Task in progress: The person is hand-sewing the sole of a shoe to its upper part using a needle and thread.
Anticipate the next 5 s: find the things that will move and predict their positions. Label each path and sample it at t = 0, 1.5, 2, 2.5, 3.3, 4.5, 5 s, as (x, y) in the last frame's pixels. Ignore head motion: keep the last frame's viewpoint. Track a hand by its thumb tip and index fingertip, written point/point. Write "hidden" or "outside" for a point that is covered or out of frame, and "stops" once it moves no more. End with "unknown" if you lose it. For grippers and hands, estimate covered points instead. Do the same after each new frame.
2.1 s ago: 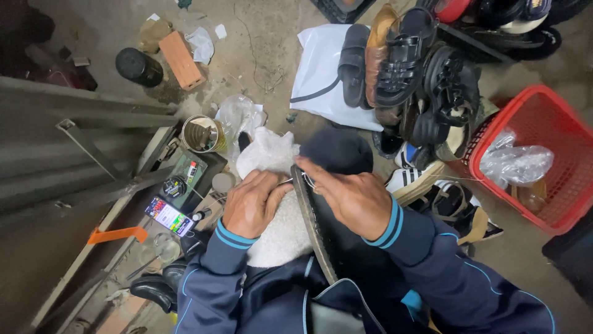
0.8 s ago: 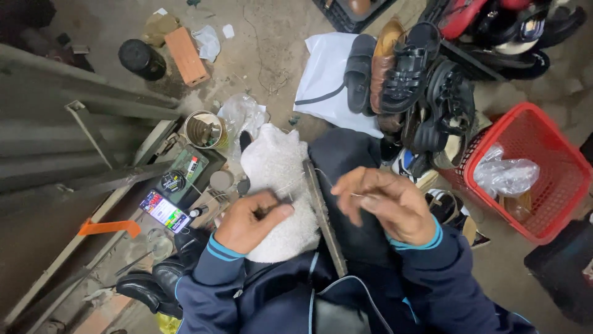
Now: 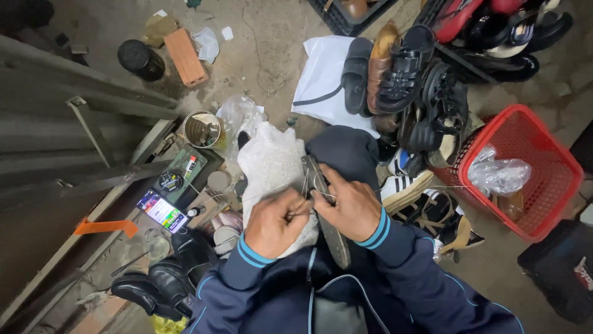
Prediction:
dark sandal sole with white stitching: (326, 212) (324, 215) (324, 215) (324, 215) (349, 217) (355, 213) (329, 216)
stitching awl needle: (300, 199) (97, 304) (272, 192) (297, 196) (286, 188) (326, 180) (302, 181)
white sewing thread: (309, 184) (295, 171) (303, 166) (334, 169) (320, 169) (347, 171) (330, 175)
left hand: (306, 206)/(297, 216) (28, 303)/(53, 307) (281, 185)/(276, 169) (285, 189)/(296, 181) (286, 199)/(292, 176) (306, 196)/(324, 184) (279, 193)/(297, 178)
right hand: (319, 193)/(322, 167) (363, 197)/(352, 200) (420, 166)/(408, 195) (464, 149)/(457, 167) (358, 212)/(353, 181) (355, 216)/(352, 181) (322, 221)/(325, 185)

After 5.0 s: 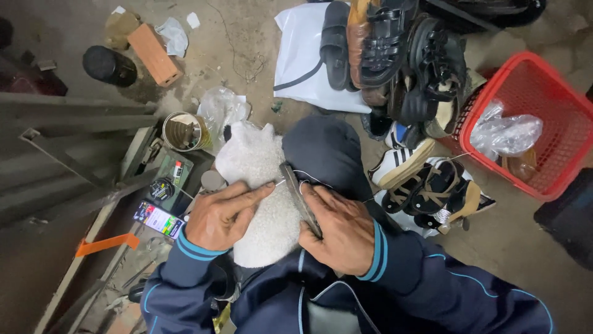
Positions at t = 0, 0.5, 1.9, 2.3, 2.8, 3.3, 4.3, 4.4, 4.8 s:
dark sandal sole with white stitching: (310, 218) (306, 220) (306, 232) (304, 226) (302, 234) (309, 225) stops
stitching awl needle: (276, 185) (278, 177) (275, 183) (220, 217) (234, 216) (270, 209) hidden hidden hidden
white sewing thread: (306, 174) (306, 174) (300, 179) (287, 177) (290, 180) (280, 189) (278, 185) (267, 187) (277, 178)
left hand: (253, 202)/(270, 183) (258, 188)/(279, 176) (279, 186)/(271, 191) (243, 214)/(217, 233) (255, 201)/(256, 202) (279, 214)/(277, 214) (244, 214)/(247, 217) (169, 244)/(181, 250) outside/(38, 332)
right hand: (302, 225)/(303, 184) (294, 223)/(297, 183) (315, 187)/(300, 156) (308, 187)/(297, 166) (340, 208)/(324, 205) (297, 211)/(300, 177) (311, 198)/(311, 173) (310, 199)/(310, 173) (323, 197)/(325, 181)

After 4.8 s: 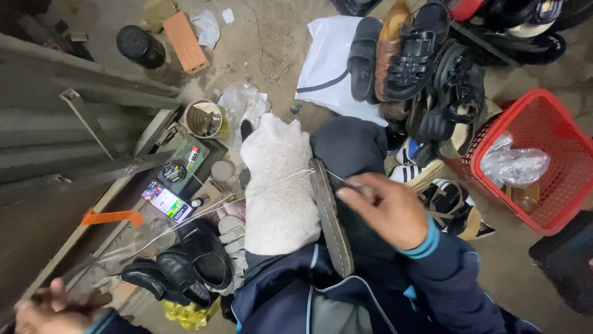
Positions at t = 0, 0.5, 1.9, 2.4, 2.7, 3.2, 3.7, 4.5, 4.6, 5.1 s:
dark sandal sole with white stitching: (332, 218) (332, 218) (374, 213) (378, 212) (381, 212) (402, 213) (394, 223) (374, 232) (360, 236) (326, 235)
stitching awl needle: hidden hidden (329, 186) (342, 180) (343, 179) (346, 173) (344, 181) (343, 170) (335, 172) (309, 183)
white sewing thread: (298, 173) (312, 171) (317, 175) (317, 175) (317, 175) (317, 175) (317, 175) (317, 175) (317, 175) (349, 208)
left hand: (35, 296)/(42, 290) (301, 185)/(296, 170) (312, 209)/(322, 187) (326, 202)/(339, 187) (326, 201)/(339, 187) (330, 195)/(343, 181) (324, 202)/(338, 186) (323, 183)/(342, 170) (317, 184)/(332, 170) (307, 185)/(312, 182)
right hand: (346, 195)/(348, 181) (385, 174)/(388, 201) (403, 214)/(392, 190) (410, 216)/(400, 190) (411, 214)/(400, 187) (477, 241)/(429, 190) (377, 233)/(399, 204) (388, 275)/(367, 213) (361, 262)/(357, 214) (388, 176)/(394, 168)

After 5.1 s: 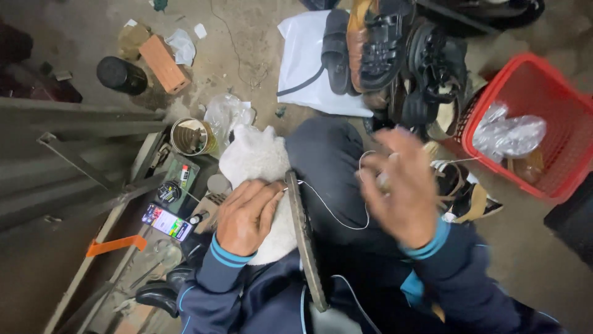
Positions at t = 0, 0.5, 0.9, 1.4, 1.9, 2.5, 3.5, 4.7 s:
dark sandal sole with white stitching: (305, 239) (310, 228) (308, 236) (306, 219) (304, 220) (295, 228) (302, 227) (323, 219)
stitching awl needle: (284, 189) (283, 181) (285, 186) (281, 173) (227, 206) (259, 200) (248, 206) (291, 173)
white sewing thread: (328, 208) (305, 185) (306, 185) (303, 172) (295, 173) (293, 176) (298, 181) (302, 177)
left hand: (281, 192)/(287, 187) (276, 184)/(278, 190) (281, 188)/(284, 192) (283, 175)/(278, 177) (255, 201)/(232, 208) (270, 194)/(268, 182) (246, 196)/(240, 217) (274, 175)/(277, 142)
right hand: (362, 171)/(366, 162) (338, 197)/(325, 198) (314, 196)/(303, 183) (324, 182)/(308, 174) (315, 184)/(308, 162) (309, 277)/(314, 197) (360, 211)/(346, 207) (337, 236)/(335, 204)

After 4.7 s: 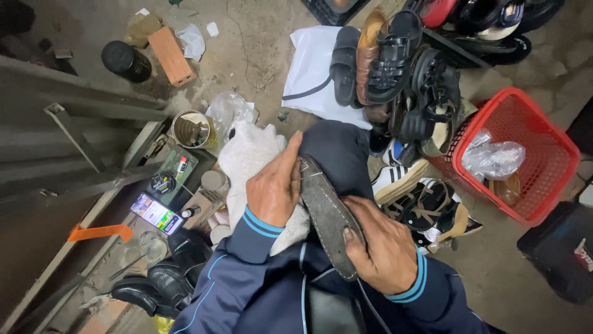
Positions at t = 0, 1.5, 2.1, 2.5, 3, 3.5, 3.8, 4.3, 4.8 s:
dark sandal sole with white stitching: (328, 216) (344, 204) (327, 193) (315, 209) (310, 211) (312, 211) (316, 211) (321, 207) (367, 205)
stitching awl needle: (304, 167) (310, 170) (129, 283) (211, 231) (282, 187) (285, 193) (291, 195) (293, 189) (284, 187)
white sewing thread: (312, 173) (317, 174) (222, 196) (276, 169) (304, 169) (308, 173) (315, 176) stops
left hand: (287, 169)/(295, 136) (303, 164)/(304, 164) (67, 261)/(89, 256) (157, 228)/(144, 215) (284, 185)/(285, 177) (284, 182)/(290, 174) (287, 181)/(294, 173) (291, 179)/(292, 184) (282, 202)/(282, 181)
right hand: (347, 229)/(344, 201) (366, 212)/(369, 195) (337, 209)/(344, 193) (317, 233)/(332, 186) (372, 220)/(366, 234) (325, 263)/(338, 226) (301, 264)/(337, 199) (321, 246)/(335, 214) (412, 215)/(400, 216)

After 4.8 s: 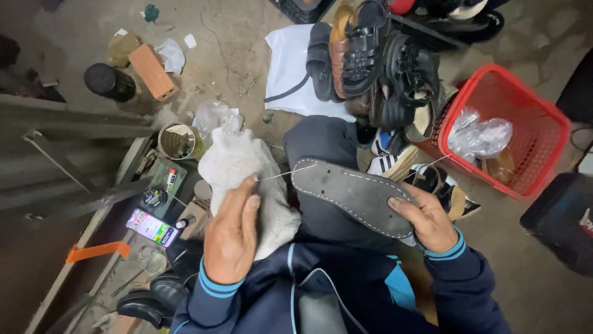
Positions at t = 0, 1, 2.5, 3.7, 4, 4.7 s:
dark sandal sole with white stitching: (353, 197) (360, 192) (308, 228) (295, 224) (296, 218) (290, 215)
stitching awl needle: (255, 186) (316, 164) (292, 168) (269, 182) (269, 176) (225, 212)
white sewing thread: (287, 173) (303, 169) (303, 169) (289, 179) (294, 175) (266, 174)
left hand: (254, 201)/(254, 180) (298, 191)/(309, 168) (274, 180)/(286, 169) (265, 182)/(266, 188) (267, 178)/(269, 181) (246, 206)/(222, 224)
right hand: (392, 201)/(381, 204) (404, 189)/(398, 198) (322, 237)/(308, 193) (297, 190)/(290, 172) (311, 187)/(301, 173) (309, 190)/(301, 187)

